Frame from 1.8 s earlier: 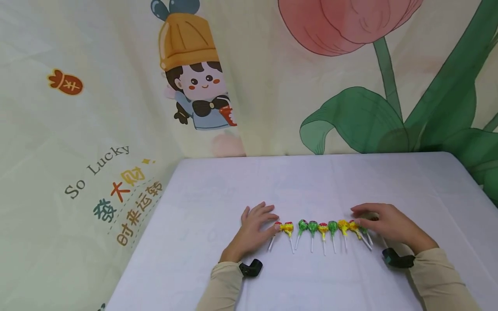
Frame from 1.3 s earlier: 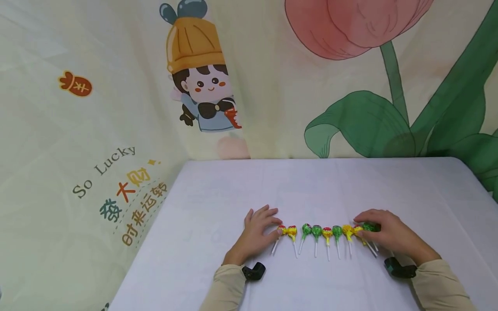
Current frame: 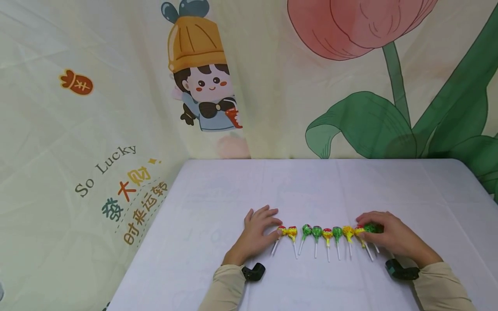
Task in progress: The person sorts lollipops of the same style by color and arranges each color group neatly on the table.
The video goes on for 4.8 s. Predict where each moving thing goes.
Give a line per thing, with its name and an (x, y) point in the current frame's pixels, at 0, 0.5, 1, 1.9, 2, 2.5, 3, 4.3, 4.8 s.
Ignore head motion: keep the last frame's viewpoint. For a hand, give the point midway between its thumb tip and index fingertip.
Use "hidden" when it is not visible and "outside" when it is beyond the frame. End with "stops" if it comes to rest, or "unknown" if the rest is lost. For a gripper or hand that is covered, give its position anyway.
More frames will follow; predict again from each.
yellow lollipop: (361, 235) (361, 231) (362, 227) (362, 223) (362, 222) (364, 216) (364, 204) (350, 193) (345, 189)
right hand: (340, 227) (340, 223) (341, 219) (343, 215) (343, 214) (345, 208) (348, 195) (334, 185) (330, 182)

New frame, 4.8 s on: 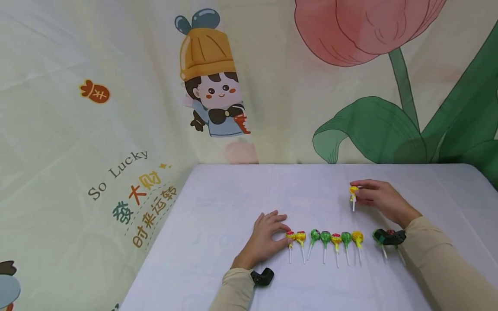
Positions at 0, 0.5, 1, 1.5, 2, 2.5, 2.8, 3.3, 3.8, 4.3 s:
yellow lollipop: (353, 194) (343, 189) (334, 187) (329, 186) (323, 189) (320, 189) (319, 188) stops
right hand: (337, 186) (327, 182) (319, 181) (315, 181) (309, 184) (306, 183) stops

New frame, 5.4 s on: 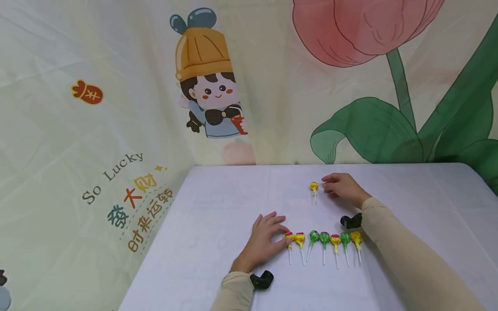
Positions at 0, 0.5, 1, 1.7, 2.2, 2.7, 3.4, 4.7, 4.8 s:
right hand: (308, 183) (315, 182) (324, 193) (333, 205) (337, 212) (337, 221) (340, 229) stops

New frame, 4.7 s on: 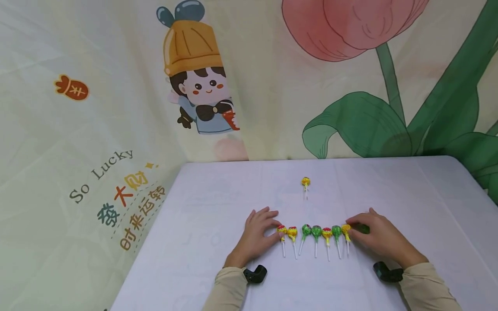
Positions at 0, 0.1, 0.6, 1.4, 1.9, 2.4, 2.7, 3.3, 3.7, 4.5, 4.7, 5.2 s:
yellow lollipop: (282, 233) (282, 234) (282, 232) (280, 225) (281, 215) (282, 206) (281, 204) (279, 194) (274, 188) (277, 187) (281, 187) (287, 185)

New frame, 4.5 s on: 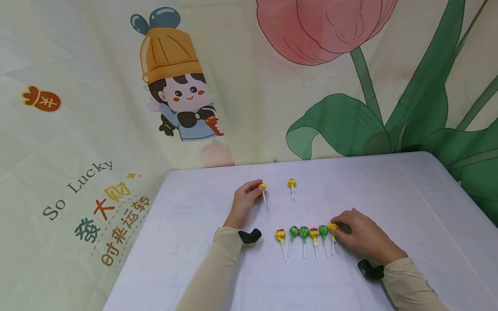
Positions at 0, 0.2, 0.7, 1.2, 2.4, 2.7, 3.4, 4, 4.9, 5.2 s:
yellow lollipop: (264, 190) (267, 190) (273, 188) (283, 185) stops
left hand: (250, 183) (253, 183) (261, 182) (269, 178) (271, 181) (271, 181) stops

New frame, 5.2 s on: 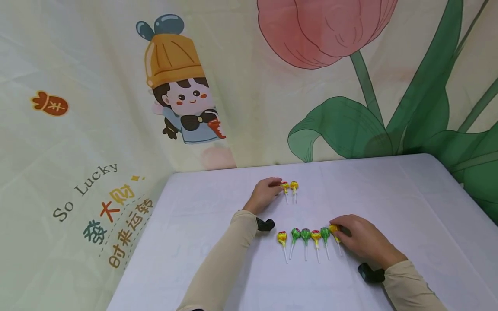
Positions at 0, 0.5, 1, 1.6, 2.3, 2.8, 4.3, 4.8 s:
left hand: (269, 183) (266, 186) (266, 195) (267, 212) (263, 226) (265, 229) (268, 234) (269, 234)

